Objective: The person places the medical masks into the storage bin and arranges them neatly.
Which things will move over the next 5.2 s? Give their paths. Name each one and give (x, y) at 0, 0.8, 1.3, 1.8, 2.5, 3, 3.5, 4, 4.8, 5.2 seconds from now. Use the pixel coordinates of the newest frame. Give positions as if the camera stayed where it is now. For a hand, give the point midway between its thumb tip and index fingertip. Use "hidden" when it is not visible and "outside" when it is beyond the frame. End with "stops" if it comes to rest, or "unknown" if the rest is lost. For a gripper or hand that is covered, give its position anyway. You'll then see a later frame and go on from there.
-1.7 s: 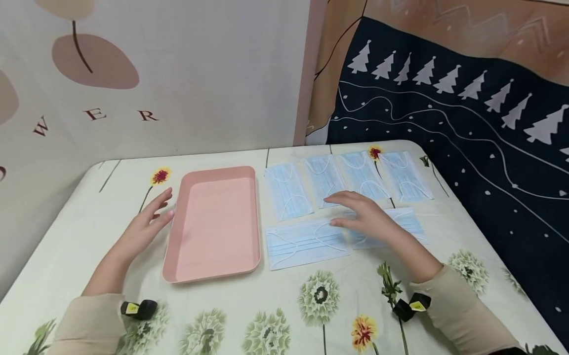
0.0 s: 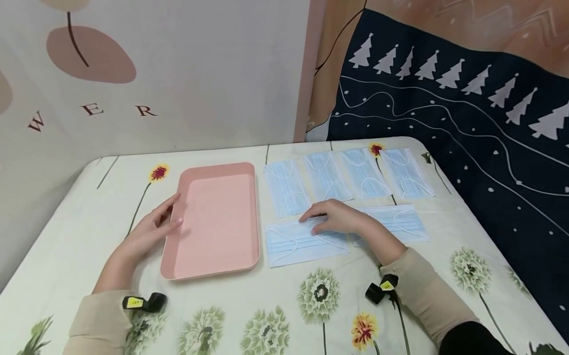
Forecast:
light blue medical mask: (306, 242) (308, 241) (310, 226) (298, 208) (267, 190) (249, 187) (235, 188) (224, 196) (214, 208) (214, 213)
right hand: (298, 228) (303, 223) (308, 209) (303, 195) (274, 183) (254, 183) (239, 184) (227, 191) (215, 200) (214, 203)

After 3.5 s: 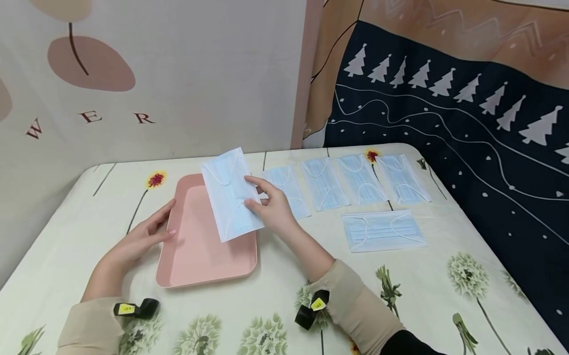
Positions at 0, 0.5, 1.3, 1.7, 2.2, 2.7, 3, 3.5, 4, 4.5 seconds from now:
light blue medical mask: (232, 194) (221, 202) (211, 214) (212, 219) (211, 224) (207, 229) stops
right hand: (236, 190) (225, 197) (212, 206) (212, 209) (212, 217) (208, 225) (207, 229) (202, 223) (213, 204) (238, 185)

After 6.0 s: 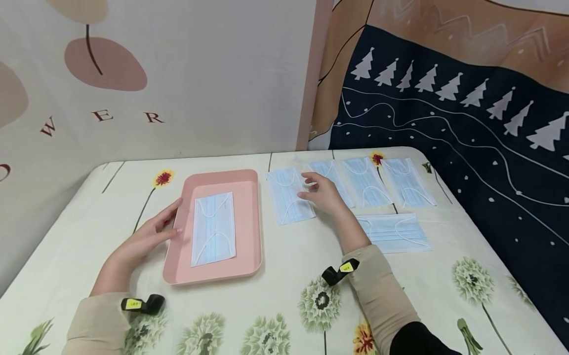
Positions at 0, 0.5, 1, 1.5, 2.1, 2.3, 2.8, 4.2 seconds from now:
light blue medical mask: (290, 195) (290, 195) (290, 196) (290, 195) (290, 196) (289, 196) (288, 192) (281, 175)
right hand: (292, 184) (292, 189) (292, 192) (291, 192) (291, 192) (290, 193) (289, 187) (277, 172)

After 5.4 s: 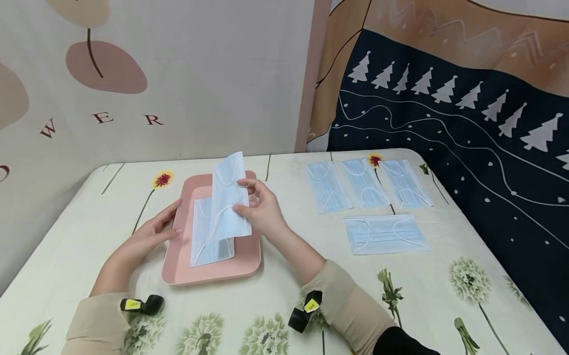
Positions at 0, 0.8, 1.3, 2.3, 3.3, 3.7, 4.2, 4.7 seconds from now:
light blue medical mask: (229, 199) (208, 219) (210, 222) (214, 225) stops
right hand: (227, 196) (204, 214) (204, 216) (211, 219) (214, 220) (209, 215) (218, 206) (246, 192)

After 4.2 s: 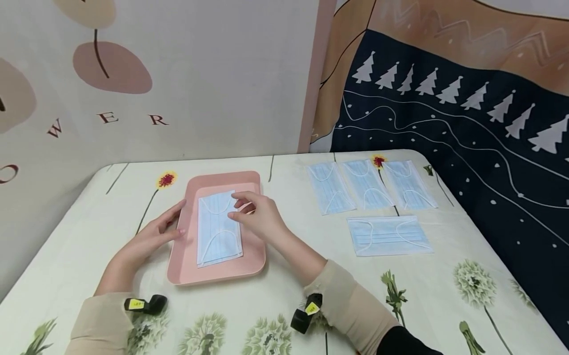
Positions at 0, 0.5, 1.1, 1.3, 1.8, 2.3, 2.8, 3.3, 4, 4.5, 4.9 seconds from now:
right hand: (222, 206) (249, 193) (291, 176) (302, 171) (329, 168) (338, 176) (337, 178) stops

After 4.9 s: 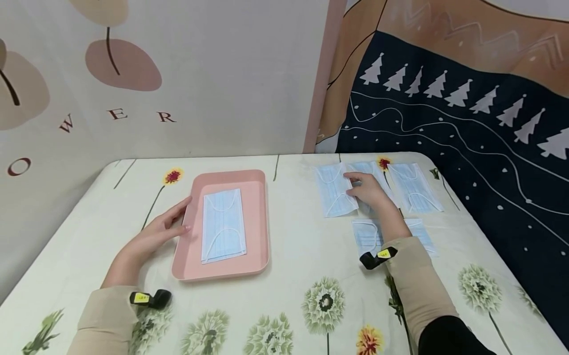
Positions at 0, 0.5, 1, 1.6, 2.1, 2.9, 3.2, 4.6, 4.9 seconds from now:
light blue medical mask: (336, 189) (335, 182) (329, 174) (318, 173) (293, 176) (256, 191) (239, 200) (220, 218) (221, 220)
right hand: (339, 182) (340, 175) (336, 168) (324, 164) (299, 167) (256, 180) (240, 189) (218, 205) (220, 208)

